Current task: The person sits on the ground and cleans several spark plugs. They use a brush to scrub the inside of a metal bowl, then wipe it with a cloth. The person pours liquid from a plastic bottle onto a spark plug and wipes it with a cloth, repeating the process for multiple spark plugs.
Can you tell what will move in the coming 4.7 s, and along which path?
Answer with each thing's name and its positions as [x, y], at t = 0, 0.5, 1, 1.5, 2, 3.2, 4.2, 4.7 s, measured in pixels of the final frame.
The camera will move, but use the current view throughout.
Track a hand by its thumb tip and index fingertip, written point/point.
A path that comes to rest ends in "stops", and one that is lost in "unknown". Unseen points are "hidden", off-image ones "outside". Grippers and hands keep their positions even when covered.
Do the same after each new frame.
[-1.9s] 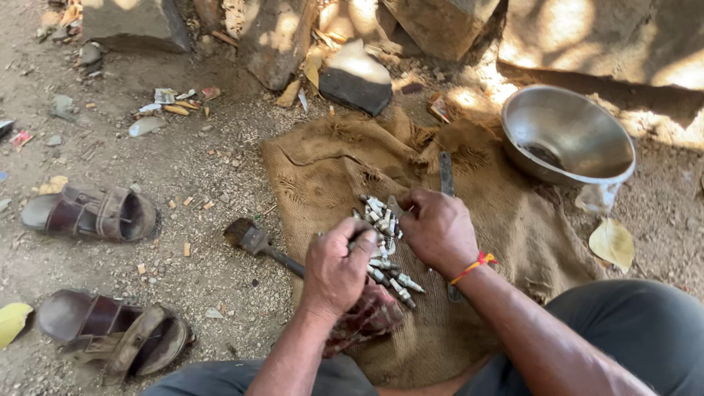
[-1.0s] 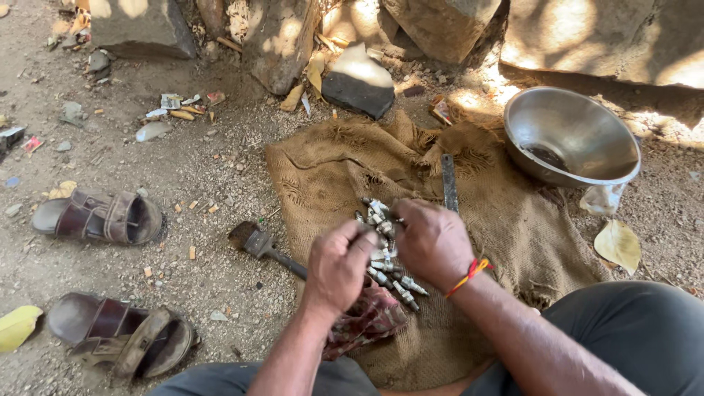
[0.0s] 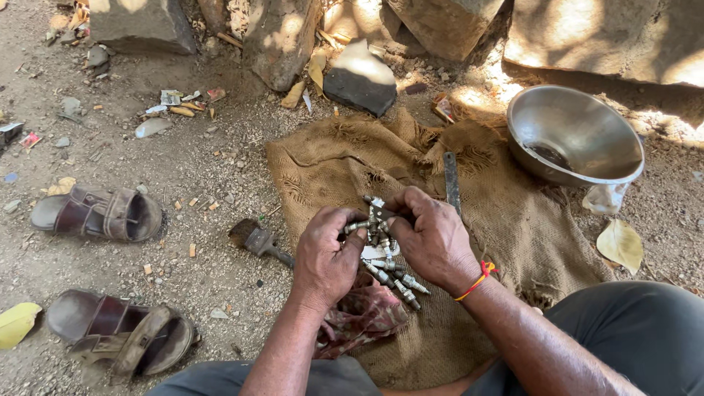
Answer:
small piece of sandpaper: [387, 216] [376, 223] [395, 211] [374, 219] [405, 205] [383, 220] [375, 212] [395, 213]
right hand: [394, 221]/[394, 210] [385, 227]/[391, 223] [400, 212]/[407, 207] [382, 221]/[388, 216] [408, 207]/[418, 207] [389, 216]/[387, 217] [384, 219]/[388, 221] [399, 207]/[403, 207]

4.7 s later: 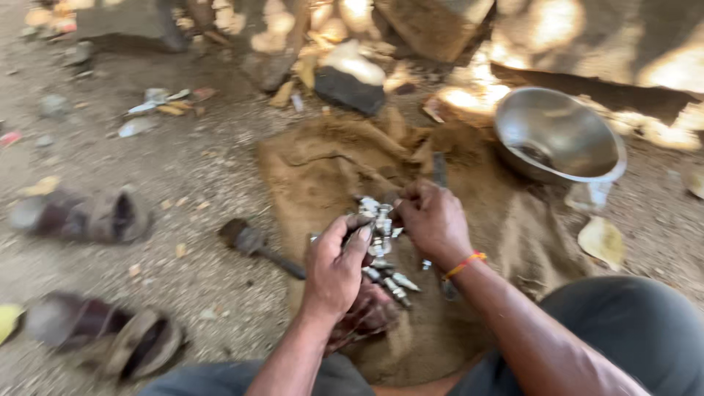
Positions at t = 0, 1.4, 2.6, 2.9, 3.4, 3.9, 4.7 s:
steel bowl: [559, 136] [559, 136] [559, 136] [559, 136] [559, 136] [574, 118] [561, 132]
dirty spark plug: [356, 228] [363, 221] [362, 218] [345, 218] stops
small piece of sandpaper: [396, 209] [380, 213] [385, 211] hidden hidden hidden hidden
left hand: [367, 230]/[373, 223] [362, 223]/[372, 224] [362, 220]/[371, 228] [352, 216]/[356, 217] [345, 217]/[355, 223] [352, 221]/[358, 222] [354, 221]/[360, 220]
right hand: [400, 203]/[404, 203] [389, 213]/[390, 206] [394, 212]/[393, 208] [398, 246]/[397, 244] [453, 158]/[450, 154] [518, 161]/[520, 160] [500, 158]/[509, 153]

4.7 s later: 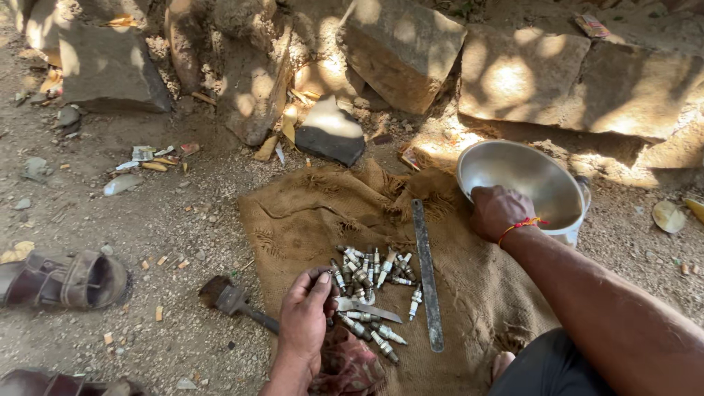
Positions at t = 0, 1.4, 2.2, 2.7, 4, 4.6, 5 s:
steel bowl: [520, 187] [257, 247] [257, 247] [257, 247] [251, 242] [263, 273] [248, 269]
camouflage cloth: hidden hidden hidden hidden [646, 321] [264, 223] [291, 237]
red patterned rag: [347, 367] [347, 367] [334, 316] [314, 376] stops
dirty spark plug: [320, 275] hidden hidden [296, 279] [290, 306] hidden hidden
left hand: [325, 279]/[332, 278] [297, 256]/[305, 262] [343, 291]/[340, 284] [324, 276]/[306, 288] [227, 275]/[209, 275] [207, 276]/[206, 257] [201, 273]/[197, 267]
right hand: [468, 208]/[477, 202] [357, 258]/[356, 248] [360, 281]/[361, 263] outside [614, 351]/[625, 348] [278, 232]/[286, 201] [278, 274]/[271, 265]

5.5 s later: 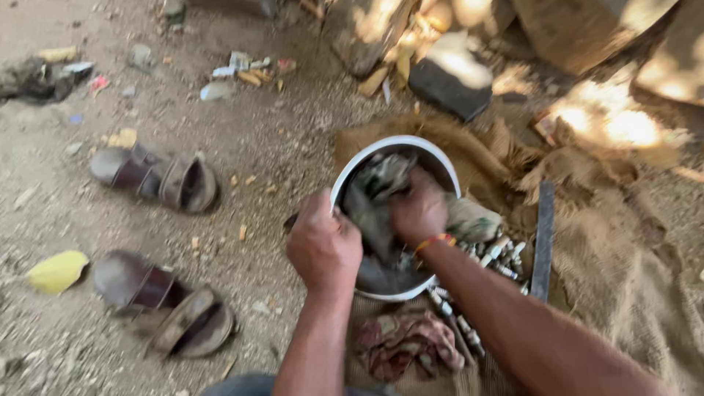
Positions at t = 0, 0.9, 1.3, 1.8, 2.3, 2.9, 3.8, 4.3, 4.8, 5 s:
steel bowl: [394, 218] [385, 200] [387, 212] [388, 214] [391, 213] [386, 209] [380, 212] [380, 208] [383, 210] [378, 210]
long flat metal blade: [542, 255] [542, 255] [545, 273] [497, 271] [465, 267] [464, 275] [448, 252] [455, 256] [463, 270] [463, 248]
camouflage cloth: [405, 207] [668, 162] [674, 183] stops
left hand: [333, 211]/[331, 207] [327, 195]/[327, 192] [323, 203]/[323, 197] [327, 206]/[329, 200] [330, 210]/[327, 204] [331, 208]/[324, 202] [328, 210]/[323, 204] [330, 209]/[319, 204] [332, 211]/[323, 203] [334, 214]/[322, 205]
right hand: [388, 208]/[394, 195] [684, 149]/[701, 112] [532, 234]/[548, 197] [430, 252]/[415, 237] [391, 243]/[390, 238] [400, 247]/[388, 234] [394, 228]/[391, 223] [396, 224]/[389, 219] [405, 244]/[395, 235] [410, 225]/[409, 223]

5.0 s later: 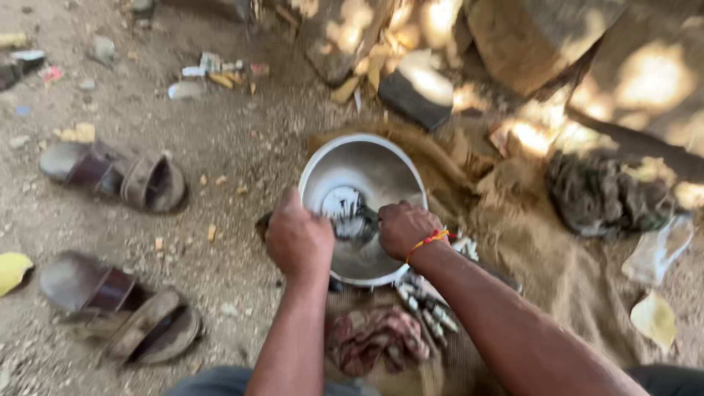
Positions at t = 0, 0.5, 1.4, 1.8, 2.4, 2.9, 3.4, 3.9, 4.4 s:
long flat metal blade: [440, 250] [417, 231] [444, 261] [437, 265] [460, 220] [438, 222] [431, 231] [438, 235] [482, 180]
right hand: [390, 227]/[389, 225] [387, 226]/[389, 221] [383, 232]/[381, 230] [378, 236]/[373, 227] [397, 229]/[386, 225] [383, 234]/[373, 227] [369, 231]/[362, 225] [373, 234]/[369, 222] [420, 204]/[408, 204]

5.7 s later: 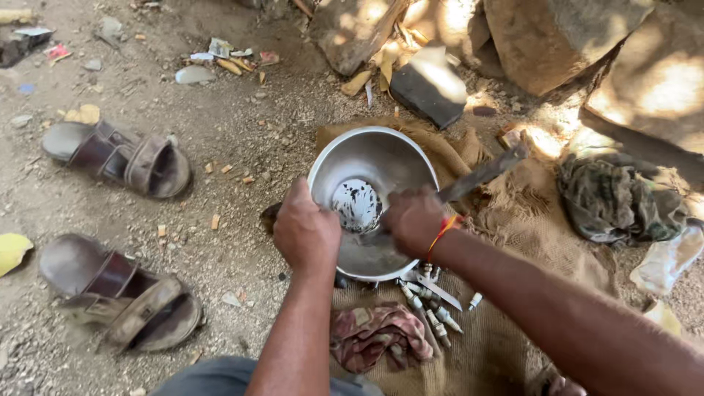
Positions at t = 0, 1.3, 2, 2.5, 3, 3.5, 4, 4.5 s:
long flat metal blade: [453, 191] [423, 140] [610, 256] [610, 285] stops
camouflage cloth: [621, 198] [621, 198] [621, 198] [624, 196] [466, 173] [439, 186] [448, 205] [446, 231]
right hand: [400, 234]/[394, 231] [393, 196]/[390, 192] [523, 269]/[513, 267] [602, 225]/[600, 226] [383, 172]/[387, 160] [346, 233]/[349, 232] [381, 211]/[371, 187] [357, 266]/[354, 249]

